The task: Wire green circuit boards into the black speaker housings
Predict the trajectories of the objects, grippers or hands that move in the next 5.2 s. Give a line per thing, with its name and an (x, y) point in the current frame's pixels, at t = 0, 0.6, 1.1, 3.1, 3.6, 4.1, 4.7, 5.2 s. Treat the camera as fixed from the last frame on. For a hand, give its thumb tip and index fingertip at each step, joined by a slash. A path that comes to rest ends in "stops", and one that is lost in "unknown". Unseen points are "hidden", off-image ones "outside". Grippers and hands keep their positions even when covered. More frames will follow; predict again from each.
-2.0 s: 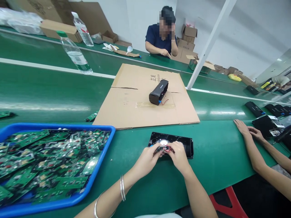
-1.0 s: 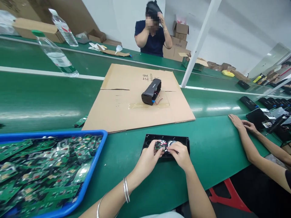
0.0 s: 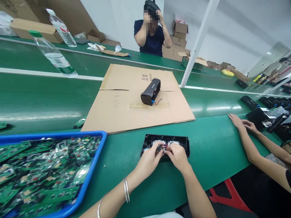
black speaker housing: (165, 147) (166, 147) (214, 146) (258, 147) stops
black speaker housing: (151, 91) (151, 91) (153, 89) hidden hidden (155, 157) stops
green circuit board: (160, 149) (163, 147) (210, 146) hidden hidden hidden hidden hidden
green circuit board: hidden hidden hidden hidden hidden (106, 161) (126, 157) (120, 166)
left hand: (163, 150)/(166, 146) (159, 134)/(159, 134) (153, 96)/(149, 93) unknown
right hand: (166, 150)/(164, 149) (168, 158)/(171, 152) (211, 153)/(212, 156) unknown

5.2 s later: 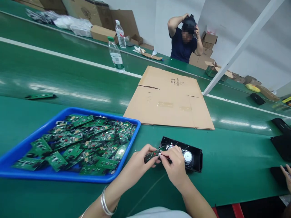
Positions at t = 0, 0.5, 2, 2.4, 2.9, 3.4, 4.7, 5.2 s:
green circuit board: (154, 155) (150, 157) (155, 166) (152, 162) (167, 163) (170, 158) (170, 160) (168, 160)
left hand: (159, 157)/(159, 153) (158, 159)/(156, 157) (158, 170)/(164, 159) (160, 166)/(157, 161) (171, 163)/(169, 159) (172, 157)/(171, 157) (173, 163)/(176, 162) (173, 161)/(174, 160)
right hand: (162, 154)/(160, 157) (158, 156)/(156, 159) (158, 163)/(157, 171) (175, 152)/(172, 150) (180, 161)/(176, 161) (177, 159)/(175, 161) (175, 158)/(173, 154) (172, 159)/(172, 156)

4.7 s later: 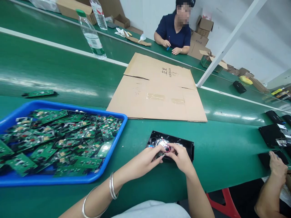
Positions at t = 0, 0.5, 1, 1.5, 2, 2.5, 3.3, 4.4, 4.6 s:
black speaker housing: (171, 147) (171, 147) (171, 147) (171, 147) (171, 147) (171, 147) (171, 147) (214, 143) (229, 151)
left hand: (163, 157)/(166, 156) (163, 156)/(164, 155) (162, 153)/(162, 150) (163, 153)/(164, 151) (166, 153)/(168, 152) (165, 154)/(168, 153) (167, 155)/(169, 155) (153, 155)/(154, 135) (150, 164)/(153, 138)
right hand: (166, 152)/(164, 148) (163, 154)/(163, 150) (177, 146)/(175, 145) (170, 151)/(167, 154) (168, 153)/(168, 158) (168, 153)/(169, 155) (168, 155)/(170, 153) (210, 150)/(222, 145) (224, 150)/(234, 152)

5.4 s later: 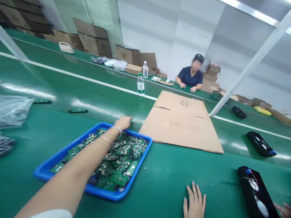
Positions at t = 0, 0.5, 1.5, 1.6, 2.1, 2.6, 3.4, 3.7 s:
green circuit board: (130, 122) (121, 122) hidden hidden hidden hidden hidden hidden
left hand: (136, 121)/(135, 120) (125, 125)/(126, 121) (161, 215)/(172, 194) (161, 215)/(172, 194) (162, 203)/(170, 188) (143, 166)/(148, 161) (139, 150)/(144, 144) (145, 153)/(147, 148)
right hand: (184, 197)/(186, 185) (187, 195)/(188, 188) (188, 194)/(189, 185) stops

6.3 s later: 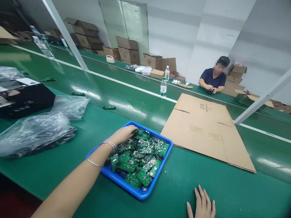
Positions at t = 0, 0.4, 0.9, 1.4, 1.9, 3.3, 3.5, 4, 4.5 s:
left hand: (132, 133)/(138, 130) (133, 128)/(137, 126) (109, 137)/(107, 133) (98, 158)/(111, 152) (128, 169)/(130, 163) (117, 157)/(118, 156) (118, 157)/(117, 157) (122, 162)/(119, 162) (139, 154)/(142, 149)

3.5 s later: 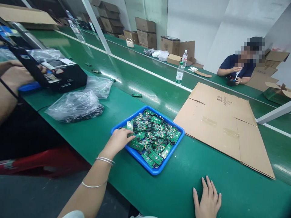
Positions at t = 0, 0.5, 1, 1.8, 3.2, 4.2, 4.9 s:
left hand: (134, 136)/(134, 135) (138, 141)/(136, 140) (153, 137)/(155, 132) (151, 133)/(155, 131) (148, 119)/(151, 117) (134, 130)/(135, 128) (154, 135)/(152, 130)

